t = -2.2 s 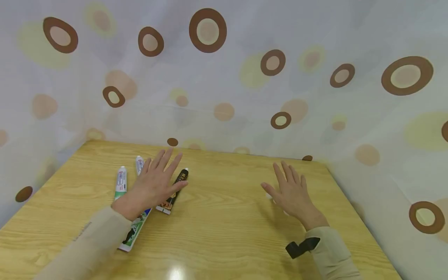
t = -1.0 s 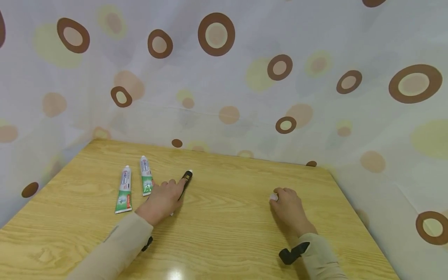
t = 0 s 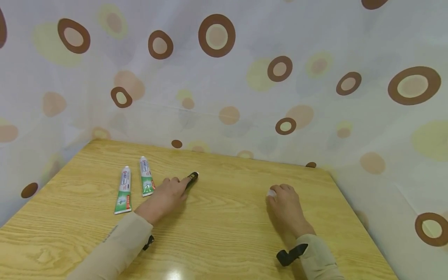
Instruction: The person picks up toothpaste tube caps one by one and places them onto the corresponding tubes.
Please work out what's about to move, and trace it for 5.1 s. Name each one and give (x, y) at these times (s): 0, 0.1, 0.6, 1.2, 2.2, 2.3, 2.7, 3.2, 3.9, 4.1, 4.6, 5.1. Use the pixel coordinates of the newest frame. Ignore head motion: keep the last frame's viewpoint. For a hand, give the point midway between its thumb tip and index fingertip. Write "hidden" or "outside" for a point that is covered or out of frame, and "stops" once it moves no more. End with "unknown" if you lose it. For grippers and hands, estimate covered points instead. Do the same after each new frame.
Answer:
black toothpaste tube: (185, 187) (184, 184) (187, 185) (193, 184) (210, 186) (211, 186) (216, 188) (217, 189) (213, 188) stops
white toothpaste cap: (272, 194) (272, 193) (271, 190) (265, 189) (249, 186) (248, 187) (243, 187) (245, 189) (241, 189) stops
left hand: (194, 184) (195, 185) (198, 183) (202, 182) (217, 187) (218, 187) (222, 189) (224, 189) (219, 188) stops
right hand: (274, 191) (274, 191) (272, 188) (266, 186) (253, 183) (251, 183) (248, 183) (250, 183) (246, 185) (246, 182) (245, 184) (245, 187)

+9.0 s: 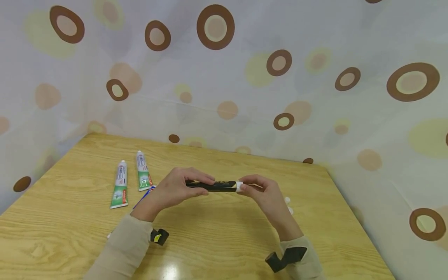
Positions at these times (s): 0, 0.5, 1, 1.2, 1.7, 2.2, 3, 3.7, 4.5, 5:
black toothpaste tube: (211, 186) (213, 187) (215, 186) (217, 184) (225, 178) (228, 172) (225, 169) (224, 173) stops
white toothpaste cap: (239, 186) (240, 187) (243, 187) (245, 185) (251, 179) (251, 175) (246, 173) (244, 174) stops
left hand: (217, 187) (218, 188) (219, 188) (220, 187) (224, 179) (227, 172) (225, 169) (223, 171) (224, 166) (217, 163)
right hand: (245, 182) (246, 181) (248, 181) (250, 180) (254, 175) (254, 172) (251, 170) (246, 169) (270, 165) (282, 174)

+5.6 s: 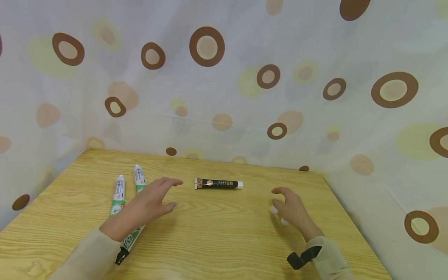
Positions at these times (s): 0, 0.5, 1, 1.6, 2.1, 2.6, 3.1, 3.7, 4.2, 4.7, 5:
blue and green Crest toothpaste tube: (134, 233) (134, 233) (136, 228) (140, 225) (146, 215) (158, 205) (168, 204) (180, 202) (190, 200) (199, 198) (201, 197)
white toothpaste cap: (274, 209) (274, 209) (275, 208) (274, 206) (271, 202) (263, 203) (258, 200) (252, 196) (244, 195) (235, 196) (236, 195)
left hand: (187, 191) (164, 207) (160, 218) (160, 212) (165, 205) (175, 201) (183, 201) (192, 199) (202, 198) (211, 197) (213, 198)
right hand: (275, 193) (272, 199) (274, 205) (274, 201) (270, 198) (262, 199) (257, 197) (254, 192) (247, 191) (238, 191) (240, 190)

